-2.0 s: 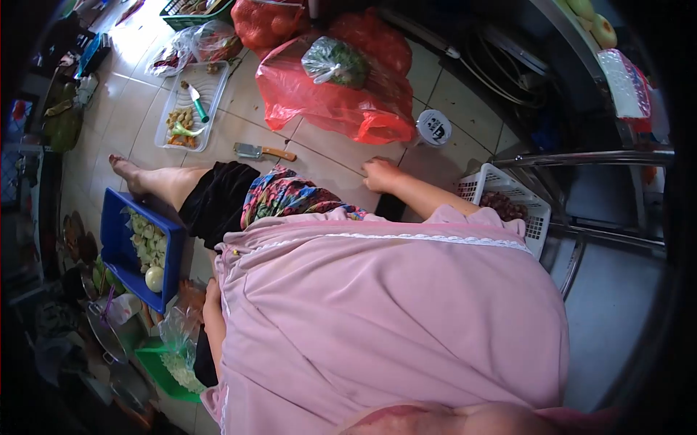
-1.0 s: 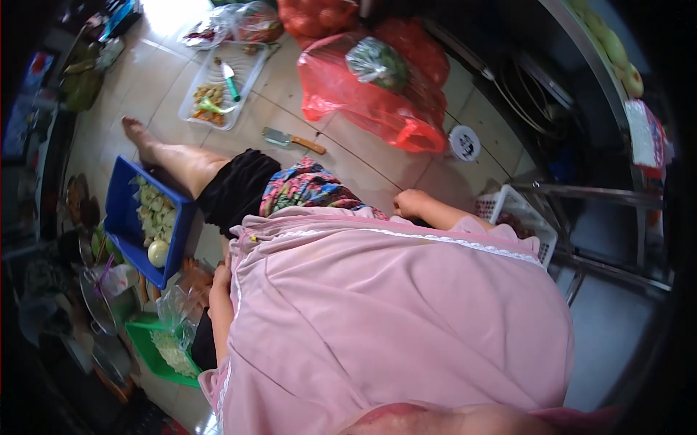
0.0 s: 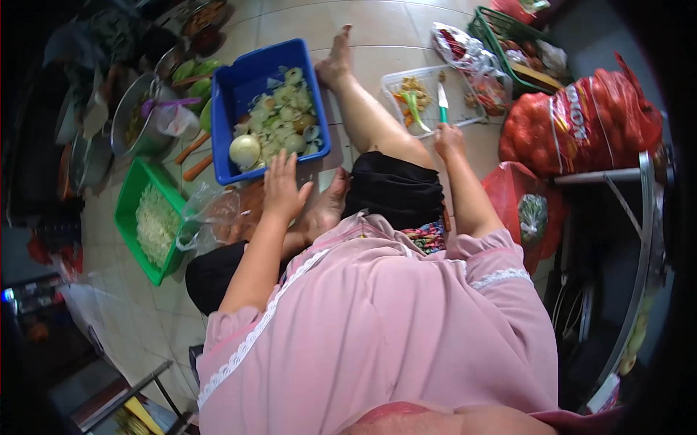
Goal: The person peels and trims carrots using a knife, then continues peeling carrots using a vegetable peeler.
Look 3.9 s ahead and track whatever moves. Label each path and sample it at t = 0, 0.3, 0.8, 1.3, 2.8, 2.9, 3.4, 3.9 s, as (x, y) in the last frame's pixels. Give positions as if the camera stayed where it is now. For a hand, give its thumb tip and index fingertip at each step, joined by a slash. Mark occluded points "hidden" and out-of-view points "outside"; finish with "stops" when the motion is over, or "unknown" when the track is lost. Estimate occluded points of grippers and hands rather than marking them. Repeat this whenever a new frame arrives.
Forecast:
green-handled knife: (443, 107) (452, 127) (408, 51) (359, 83) (297, 149) (296, 151) (278, 154) (277, 154)
blue plastic bin: (269, 111) (266, 118) (270, 128) stops
tapered carrot: (198, 167) (198, 167) (198, 167) (198, 167) (265, 176) (270, 178) (271, 176) (272, 183)
left hand: (309, 184)/(292, 154) (311, 190)/(293, 164) (289, 187)/(282, 181) (185, 186)/(186, 186) (262, 180)/(266, 180) (266, 181)/(270, 182) (267, 179)/(274, 180) (268, 186)/(275, 188)
right hand: (436, 131)/(439, 126) (459, 141)/(454, 142) (384, 74)/(384, 80) (341, 110)/(348, 112) (290, 143)/(286, 133) (289, 146)/(283, 136) (286, 154)/(279, 143) (283, 153)/(280, 150)

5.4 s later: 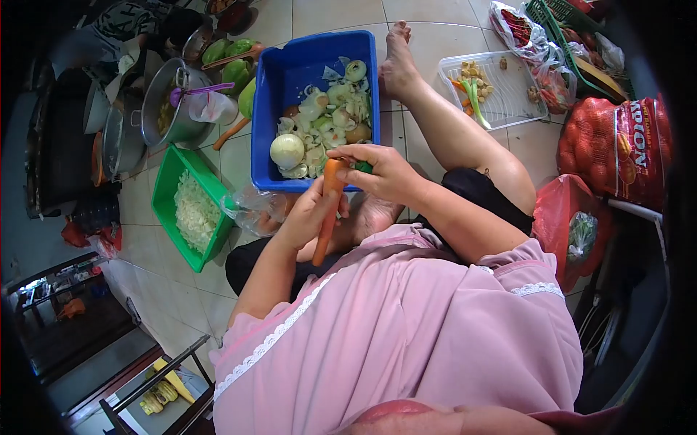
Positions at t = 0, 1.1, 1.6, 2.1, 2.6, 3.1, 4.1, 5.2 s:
green-handled knife: (351, 165) (332, 191) (331, 187) (360, 161) (355, 152) (353, 156) (349, 164) (348, 147)
tapered carrot: (329, 210) (311, 199) (311, 204) (250, 186) (271, 183) (253, 226) (310, 205) (310, 205)
clear plastic bag of carrots: (259, 210) (259, 210) (259, 210) (259, 210) (259, 210) (259, 210) (248, 207) (275, 206)
left hand: (336, 189)/(344, 178) (308, 189)/(326, 193) (306, 197)/(323, 195) (218, 193)/(216, 180) (233, 215)/(230, 209) (226, 246)/(221, 240) (241, 190)/(238, 195) (281, 189)/(273, 179)
right hand: (343, 170)/(335, 150) (341, 195)/(322, 171) (336, 192)/(317, 174) (349, 155)/(350, 143) (350, 145)/(351, 138) (347, 157)/(349, 150) (340, 182)/(341, 156) (363, 170)/(352, 140)

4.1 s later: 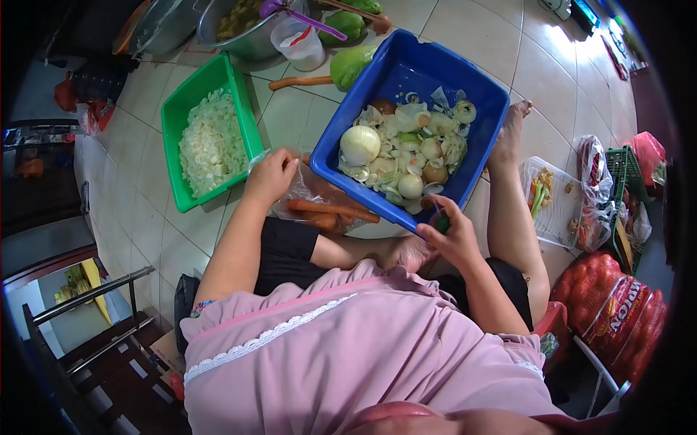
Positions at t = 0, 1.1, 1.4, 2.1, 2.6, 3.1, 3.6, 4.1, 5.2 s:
green-handled knife: (439, 215) (442, 195) (443, 199) (445, 199) (439, 210) (457, 245) (461, 263) (449, 255) (432, 256)
long carrot: hidden (315, 165) (321, 174) (258, 181) (338, 228) (371, 249) (420, 250) (411, 240) (434, 294)
clear plastic bag of carrots: (305, 194) (318, 195) (318, 197) (317, 238) stops
left hand: (295, 162)/(287, 163) (330, 179)/(326, 162) (326, 186)/(326, 169) (257, 181)/(245, 167) (332, 220)/(330, 216) (378, 244)/(382, 225) (419, 263)/(422, 249) (411, 256)/(408, 243) (434, 297)/(439, 287)
right hand: (422, 228)/(432, 201) (442, 226)/(450, 191) (442, 229)/(451, 194) (445, 230)/(453, 202) (441, 239)/(447, 216) (458, 257)/(452, 226) (466, 280)/(467, 237) (456, 268)/(452, 230) (435, 239)/(424, 219)

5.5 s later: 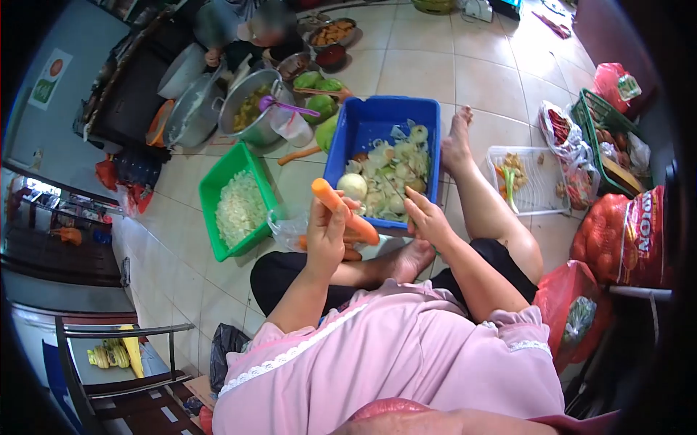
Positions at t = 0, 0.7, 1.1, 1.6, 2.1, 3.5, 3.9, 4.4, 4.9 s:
green-handled knife: (405, 203) (408, 205) (401, 207) (406, 202) (402, 206) (391, 207) (410, 215) (409, 208) (408, 205)
long carrot: (345, 212) (334, 209) (340, 213) (356, 220) (346, 225) (344, 274) (356, 243) (359, 244) (369, 239)
clear plastic bag of carrots: (294, 232) (294, 232) (294, 232) (294, 232) (294, 232) (294, 232) (294, 232) (294, 232) (307, 222)
left hand: (340, 206)/(341, 194) (366, 209)/(365, 198) (357, 203)/(356, 193) (374, 217)/(371, 198) (384, 222)/(378, 204) (415, 274)/(419, 265) (332, 258)/(333, 250) (325, 241)/(323, 235) (307, 246)/(309, 230)
right hand: (406, 202)/(404, 193) (412, 197)/(395, 208) (410, 208)/(396, 192) (416, 207)/(403, 188) (410, 211)/(400, 196) (396, 207)/(387, 196) (406, 203)/(408, 197) stops

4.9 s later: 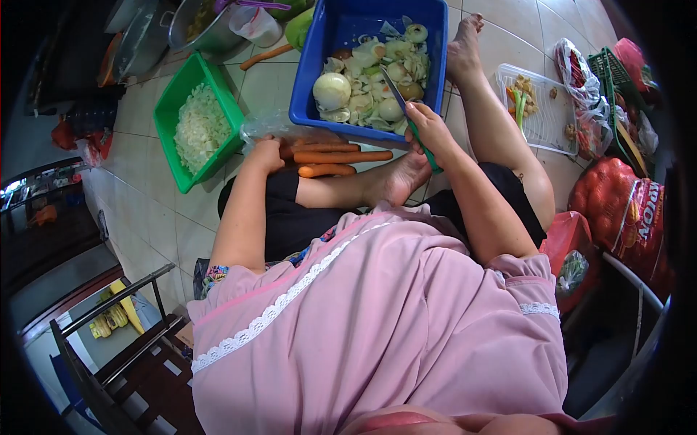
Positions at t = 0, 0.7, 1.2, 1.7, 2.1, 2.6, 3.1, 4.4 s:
green-handled knife: (407, 115) (410, 119) (405, 119) (392, 121) (393, 113) (412, 112) (427, 102) (391, 123)
short curved carrot: (327, 170) (327, 170) (317, 141) (363, 120) (364, 119) (346, 86) (358, 86) (357, 124)
left hand: (280, 162)/(281, 142) (307, 160)/(294, 149) (307, 139)/(310, 124) (375, 121)/(375, 121) (379, 120)/(376, 109) (319, 61)/(328, 57) (330, 88)/(337, 85) (385, 128)/(386, 119)
right hand: (408, 105)/(403, 108) (407, 106)/(402, 109) (404, 109)/(399, 108) (402, 131)/(392, 103) (406, 124)/(391, 102) (413, 102)/(406, 89) (438, 97)/(413, 87) (401, 133)/(389, 110)

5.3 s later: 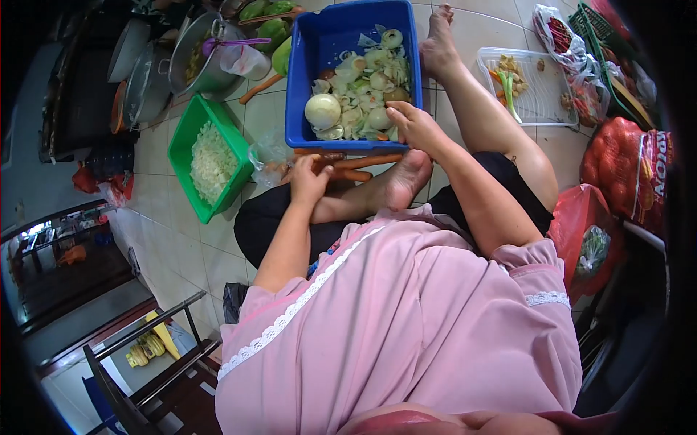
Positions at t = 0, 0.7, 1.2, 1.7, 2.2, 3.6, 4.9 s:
left hand: (325, 164)/(318, 158) (279, 178)/(272, 173) (281, 173)/(274, 166) (292, 173)/(281, 155) (290, 173)/(282, 159) (299, 164)/(285, 155) (290, 172)/(285, 165)

